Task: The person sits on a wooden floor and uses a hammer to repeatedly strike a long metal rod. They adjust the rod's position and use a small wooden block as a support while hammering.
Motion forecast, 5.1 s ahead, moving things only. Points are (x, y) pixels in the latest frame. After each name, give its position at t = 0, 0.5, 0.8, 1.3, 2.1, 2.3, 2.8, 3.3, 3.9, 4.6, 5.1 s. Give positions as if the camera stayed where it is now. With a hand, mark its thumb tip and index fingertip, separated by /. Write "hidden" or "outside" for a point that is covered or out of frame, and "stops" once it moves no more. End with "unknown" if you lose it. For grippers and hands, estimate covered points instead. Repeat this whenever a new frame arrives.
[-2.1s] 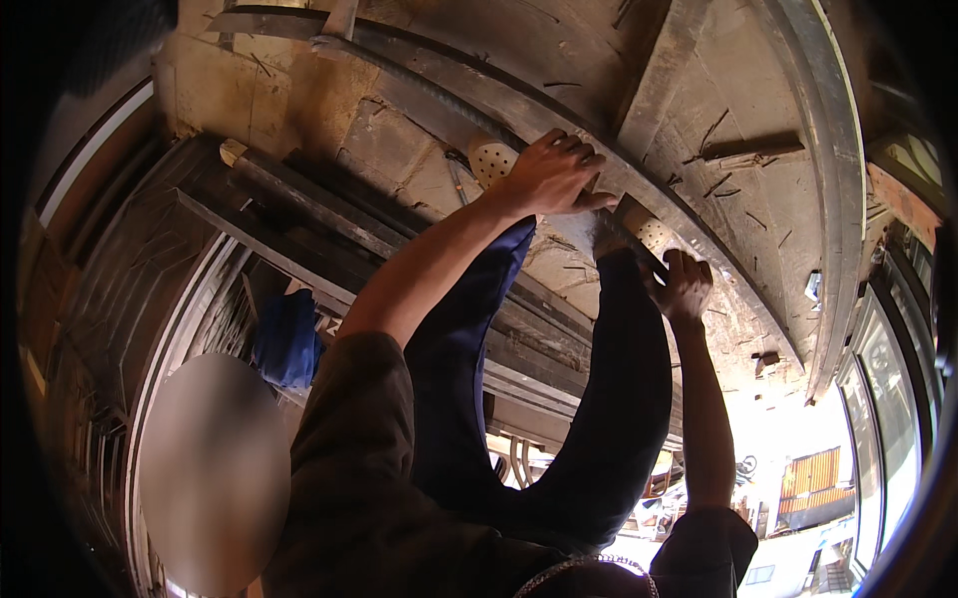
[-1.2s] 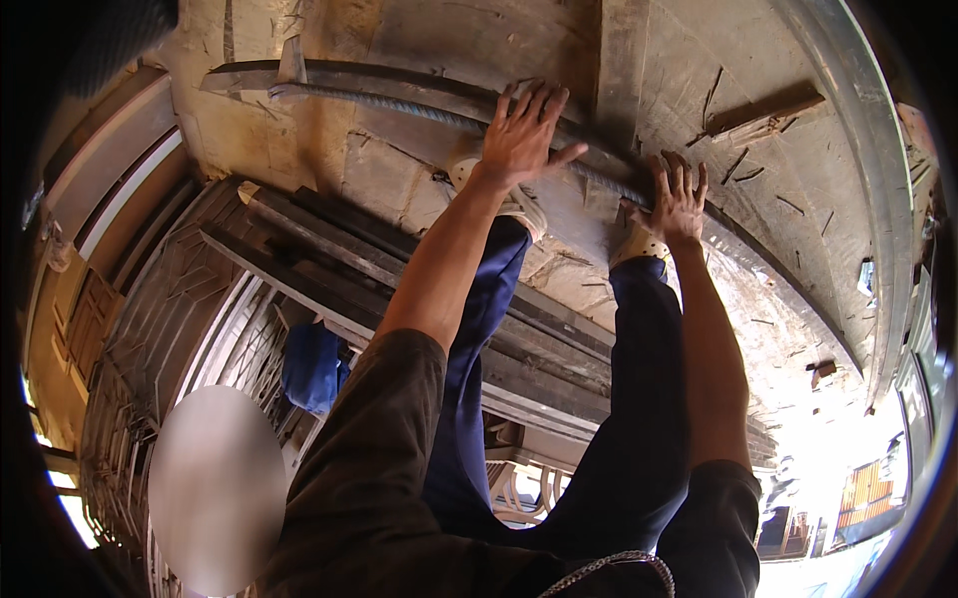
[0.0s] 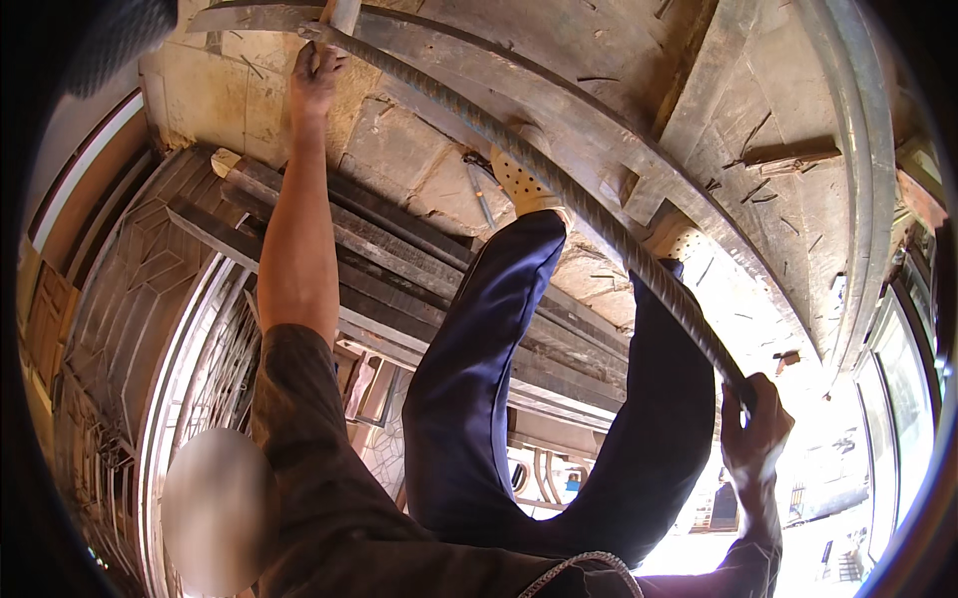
ribbed steel crowbar: (576, 194) (589, 195) (574, 159) (543, 112) (555, 173) (549, 166) (521, 146) (529, 127) (530, 116) (559, 157) (692, 291)
thin wooden wedge: (340, 18) (326, 33) (324, 36) hidden hidden hidden hidden hidden (318, 7) (276, 22) outside
left hand: (331, 44)/(325, 42) (322, 42)/(328, 44) (317, 46)/(334, 47) (314, 47)/(320, 50) (308, 41)/(331, 38) (306, 42)/(328, 40) (312, 48)/(331, 47) (312, 42)/(329, 41) (305, 40)/(313, 34) (291, 51)/(285, 46) (400, 40)/(371, 31)
right hand: (729, 389)/(747, 378) (748, 437)/(757, 432) (741, 359)/(744, 362) (703, 244)/(713, 238) (702, 358)/(718, 354) (691, 335)/(705, 332) (658, 282)/(672, 279) (674, 258)/(690, 258) (653, 216)/(691, 169) (640, 238)/(652, 220) (701, 436)/(707, 445)

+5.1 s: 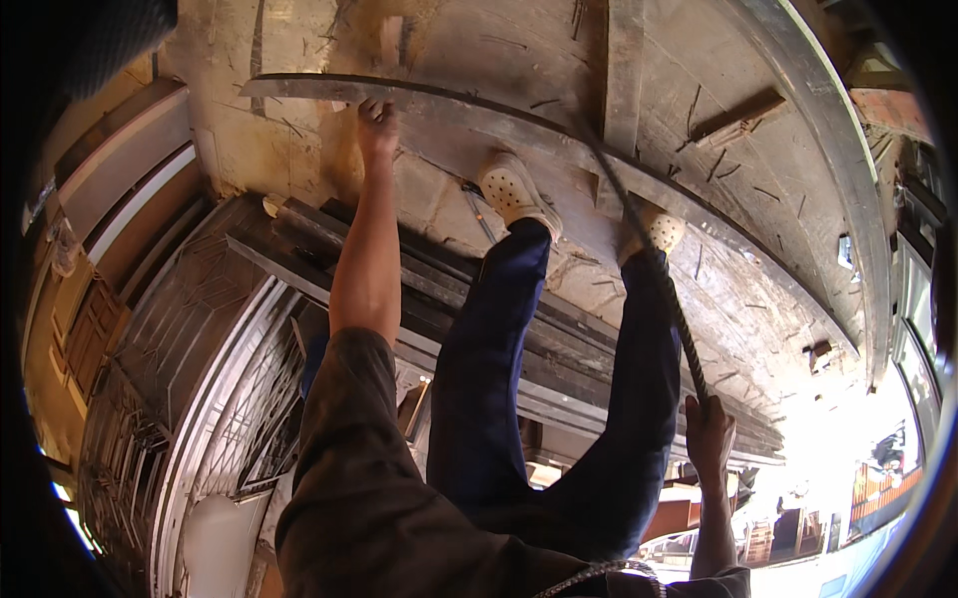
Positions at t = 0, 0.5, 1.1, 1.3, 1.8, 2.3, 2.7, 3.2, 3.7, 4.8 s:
ribbed steel crowbar: (654, 257) (660, 300) (608, 213) (663, 165) (715, 171) (597, 198) (521, 155) (526, 191) (482, 166) (525, 141)
thin wooden wedge: (392, 39) (371, 20) (371, 20) (371, 20) (371, 20) (371, 20) hidden hidden hidden hidden
thick wooden block: hidden (341, 98) (341, 98) (341, 98) (350, 97) (379, 133) (375, 96) (380, 96) (379, 95) (373, 88)
left hand: (392, 101)/(372, 96) (447, 301)/(444, 291) (354, 175)/(356, 174) (335, 137)/(340, 148) (337, 90)/(344, 109) (369, 150)/(369, 139) (351, 104)/(361, 103) (347, 112)/(375, 112) (347, 111)/(376, 109) (347, 103)/(363, 101)
right hand: (693, 400)/(703, 412) (657, 472)/(661, 484) (670, 392)/(687, 410) (772, 391)/(785, 402) (825, 358)/(841, 396) (638, 433)/(636, 453) (525, 481)/(537, 502) (555, 583)/(568, 596) (454, 571)/(469, 582) (658, 369)/(674, 375)

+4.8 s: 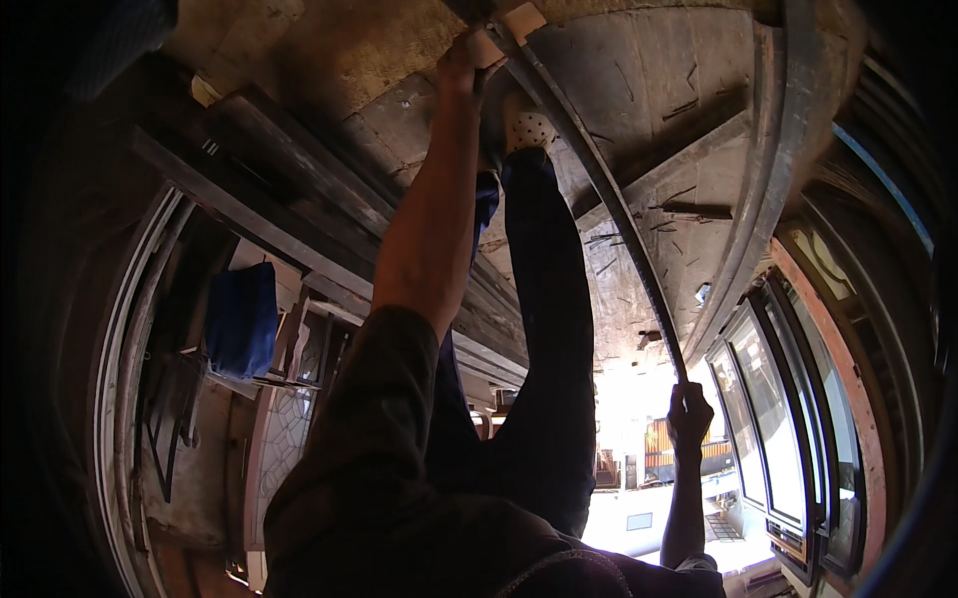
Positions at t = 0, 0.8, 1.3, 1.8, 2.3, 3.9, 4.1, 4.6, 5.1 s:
ribbed steel crowbar: (614, 194) (552, 174) (545, 159) (539, 172) (565, 231) (561, 223) (554, 225) (597, 168) (568, 140)
thick wooden block: (506, 33) (498, 26) (494, 33) (496, 41) (474, 83) (453, 213) (453, 214) (471, 223) (516, 210)
left hand: (473, 30)/(471, 29) (454, 30)/(458, 32) (447, 30)/(468, 37) (460, 44)/(467, 41) (443, 85)/(425, 81) (433, 215)/(431, 203) (434, 219)/(428, 207) (446, 235)/(437, 222) (488, 214)/(478, 201)
right hand: (679, 386)/(682, 389) (618, 307)/(621, 316) (614, 275)/(615, 288) (597, 306)/(595, 312) (564, 422)/(564, 438) (581, 359)/(585, 363) (571, 356)/(573, 358) (636, 285)/(645, 293) (621, 246)/(625, 251)

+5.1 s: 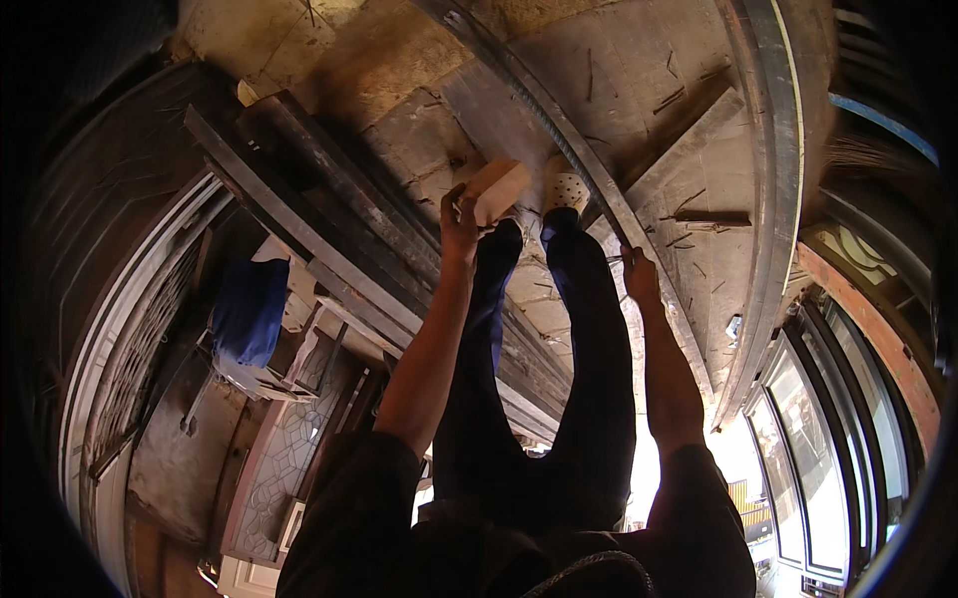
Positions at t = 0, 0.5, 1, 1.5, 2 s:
ribbed steel crowbar: (561, 142) (566, 149) (550, 149) (509, 152) (539, 135)
thick wooden block: (495, 190) (488, 185) (494, 184) (472, 157) (476, 133)
left hand: (469, 194)/(464, 189) (472, 188)/(466, 185) (477, 185)/(471, 180) (462, 162)/(440, 159) (634, 225)/(636, 197)
right hand: (624, 248)/(632, 257) (615, 242)/(644, 220) (603, 246)/(642, 218) (586, 261)/(607, 239) (623, 261)/(640, 264)

